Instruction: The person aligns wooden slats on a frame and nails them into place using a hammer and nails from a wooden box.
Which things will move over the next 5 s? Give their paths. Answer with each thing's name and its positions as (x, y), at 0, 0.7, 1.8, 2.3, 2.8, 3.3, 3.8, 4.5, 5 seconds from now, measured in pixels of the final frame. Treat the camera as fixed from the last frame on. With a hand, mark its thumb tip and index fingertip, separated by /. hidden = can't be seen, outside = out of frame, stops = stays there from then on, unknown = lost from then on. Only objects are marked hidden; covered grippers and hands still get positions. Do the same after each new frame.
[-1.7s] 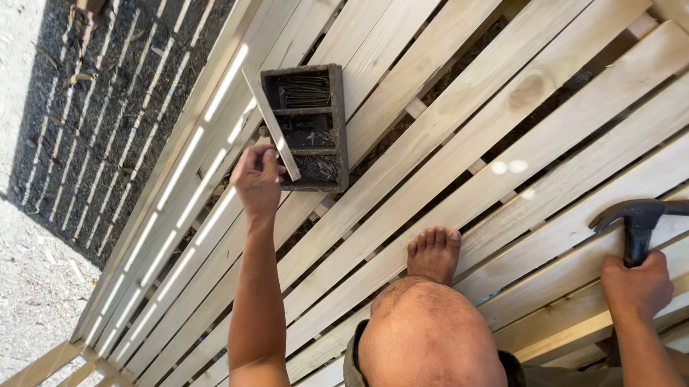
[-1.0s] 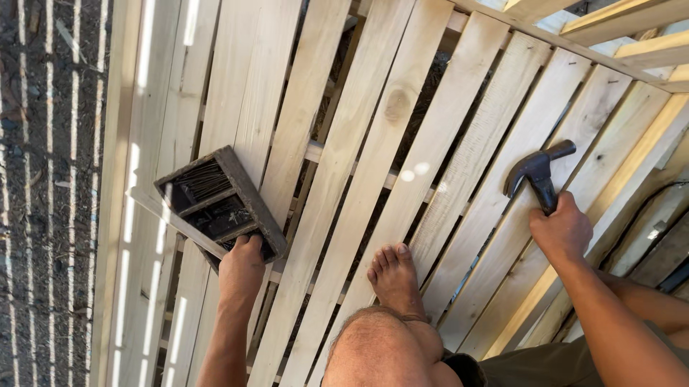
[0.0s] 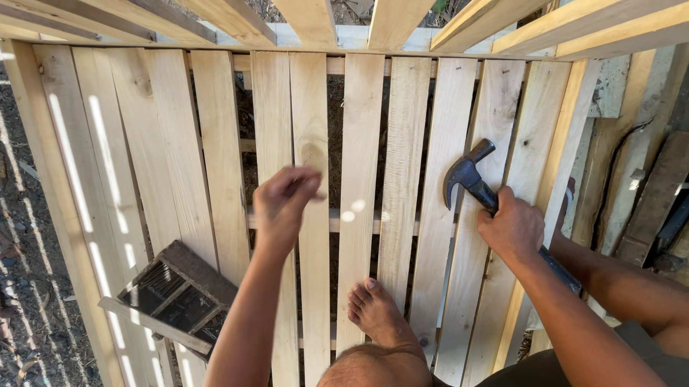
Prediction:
claw hammer with black handle: (490, 202) (496, 202) (456, 147) (405, 106) (434, 117) (479, 201) (439, 164) (405, 93) (408, 103)
small metal nail: (319, 175) (363, 75) (366, 71) (363, 67) (360, 62) stops
left hand: (317, 181)/(317, 175) (360, 71)/(363, 66) (362, 75)/(366, 64) (360, 75)/(360, 61) (362, 72)/(359, 59) (384, 105)/(345, 74) (386, 105)/(347, 73) (387, 107)/(351, 75) (388, 103)/(350, 69)
right hand: (491, 212)/(502, 208) (494, 208)/(504, 205) (439, 153)/(436, 138) (390, 115)/(406, 108) (414, 134)/(418, 117) (469, 208)/(464, 209) (424, 174)/(430, 163) (393, 110)/(407, 99) (399, 102)/(413, 87)

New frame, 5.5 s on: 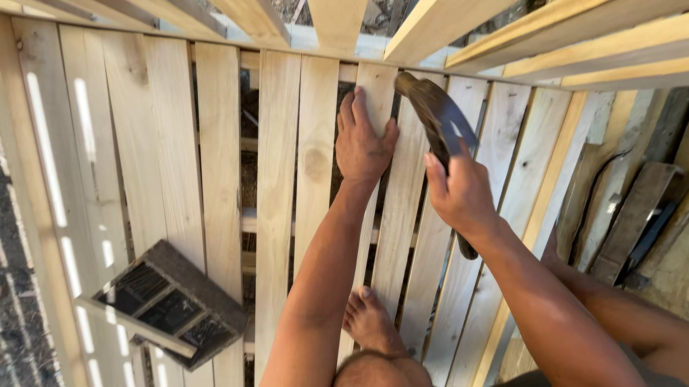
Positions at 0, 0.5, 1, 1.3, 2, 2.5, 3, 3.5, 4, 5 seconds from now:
claw hammer with black handle: (445, 151) (460, 242) (462, 118) (415, 129) (445, 213) (439, 223) (417, 226) stops
pale wooden slat with a round knot: (312, 199) (312, 199) (312, 199) (312, 199) (312, 199) (312, 199) (312, 199) (312, 199) (292, 156) (304, 161)
left hand: (391, 122)/(354, 85) (385, 128)/(357, 90) (383, 140)/(364, 105) (384, 141)/(365, 106) (180, 341)/(182, 333) (214, 314)/(212, 310) (217, 322)/(215, 314) (203, 332)/(195, 326) (315, 152)/(275, 139) (325, 149)/(287, 140)
right hand: (426, 157)/(436, 143) (450, 250)/(455, 228) (427, 146)/(432, 129) (399, 144)/(410, 129) (430, 219)/(455, 214) (420, 225)/(437, 227) (403, 233)/(433, 232) (404, 235)/(431, 233) (406, 230)/(434, 233) (405, 230)/(431, 235)

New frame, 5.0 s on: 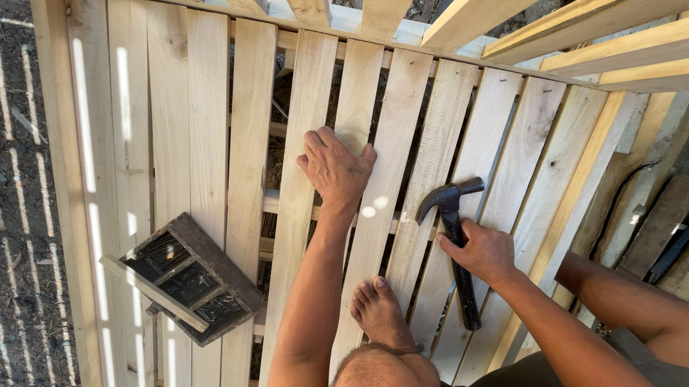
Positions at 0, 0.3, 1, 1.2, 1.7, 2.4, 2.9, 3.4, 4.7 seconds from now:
claw hammer with black handle: (454, 233) (455, 232) (456, 233) (455, 233) (457, 233) (457, 226) (461, 219) (495, 169) (415, 72)
pale wooden slat with a round knot: (348, 161) (350, 161) (351, 162) (350, 162) (352, 159) (364, 130) stops
small metal nail: hidden hidden hidden hidden hidden (358, 68) (368, 27) (361, 24) (353, 28)
left hand: (369, 151)/(333, 139) (369, 153)/(333, 138) (371, 155)/(334, 136) (369, 155)/(334, 136) (356, 153)/(335, 135) (352, 77)/(355, 66) (360, 44)/(362, 38) (359, 47)/(362, 40) (362, 52)/(361, 44)
right hand: (439, 238)/(465, 244) (439, 237)/(465, 244) (440, 238)/(467, 245) (441, 238)/(467, 244) (442, 236)/(468, 242) (443, 231)/(470, 236) (450, 228)/(469, 232) (471, 189)/(466, 187) (404, 88)/(412, 58)

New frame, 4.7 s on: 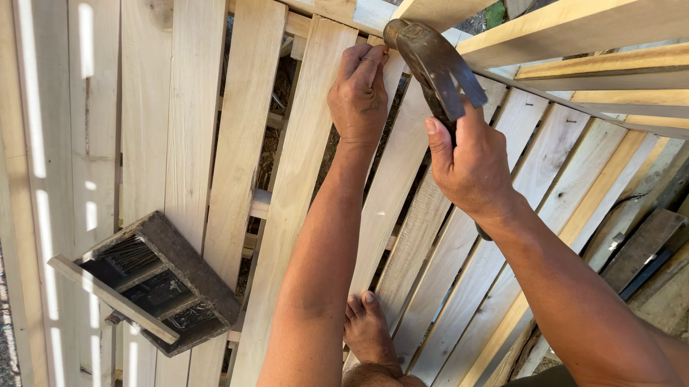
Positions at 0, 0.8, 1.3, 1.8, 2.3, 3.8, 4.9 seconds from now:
claw hammer with black handle: (447, 108) (452, 104) (433, 110) (524, 253) (523, 253) (452, 114) (485, 115)
small metal nail: (384, 51) (389, 48) (393, 56) (397, 63) stops
left hand: (380, 56)/(381, 46) (381, 59)/(382, 48) (385, 55)/(386, 46) (394, 148)/(356, 115) (398, 153)/(362, 123) (399, 148)/(361, 118) (392, 137)/(349, 107)
right hand: (428, 123)/(446, 89) (427, 121)/(443, 94) (423, 121)/(442, 99) (510, 262)/(506, 256) (513, 261)/(505, 254) (443, 135)/(463, 123) (451, 155)/(459, 134)

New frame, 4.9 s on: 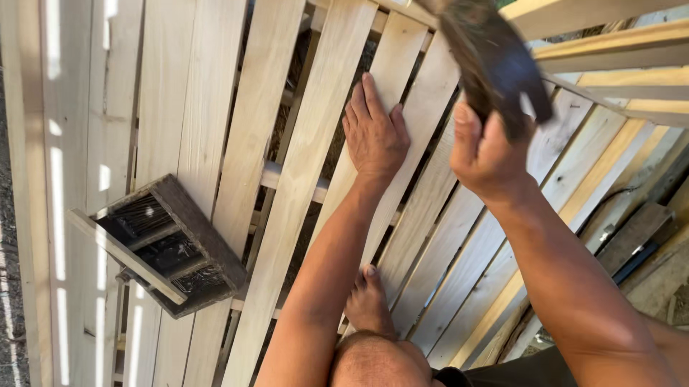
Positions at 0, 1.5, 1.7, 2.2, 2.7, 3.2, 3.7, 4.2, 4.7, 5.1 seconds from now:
claw hammer with black handle: (490, 86) (438, 256) (440, 246) (434, 245) (427, 251) (424, 253) (415, 258) (358, 237) (357, 198) (355, 194)
plain pale wooden slat: (298, 177) (289, 209) (290, 204) (297, 199) (318, 190) stops
left hand: (397, 115)/(361, 83) (334, 170)/(281, 142) (334, 167)/(284, 142) (335, 164)/(290, 138) (290, 221)/(260, 202) (137, 290)/(118, 279) (190, 305)/(183, 303) (206, 297)/(206, 292) (152, 295)/(145, 300) (121, 10)/outside
right hand: (458, 121)/(465, 104) (434, 227)/(453, 235) (434, 226)/(454, 235) (433, 225)/(452, 234) (434, 225)/(453, 229) (440, 223)/(462, 234) (436, 224)/(457, 237) (388, 208)/(405, 218) (389, 190)/(408, 198) (392, 187)/(409, 192)

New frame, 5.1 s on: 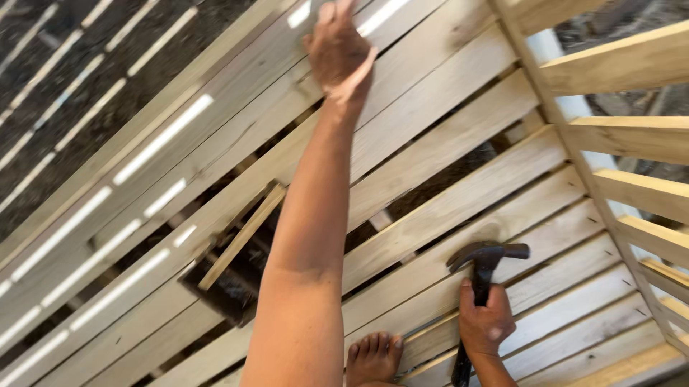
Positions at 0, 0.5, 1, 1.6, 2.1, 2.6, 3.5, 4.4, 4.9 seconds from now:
claw hammer with black handle: (480, 290) (484, 281) (483, 272) (471, 274) (472, 265) (473, 257) stops
pale wooden slat with dark grain marks: (215, 161) (245, 142) (250, 136) (248, 146) (261, 138) (275, 129) (283, 121) (287, 97) (287, 97)
left hand: (361, 29)/(363, 2) (342, 38)/(345, 15) (354, 30)/(364, 18) (379, 42)/(377, 23) unknown

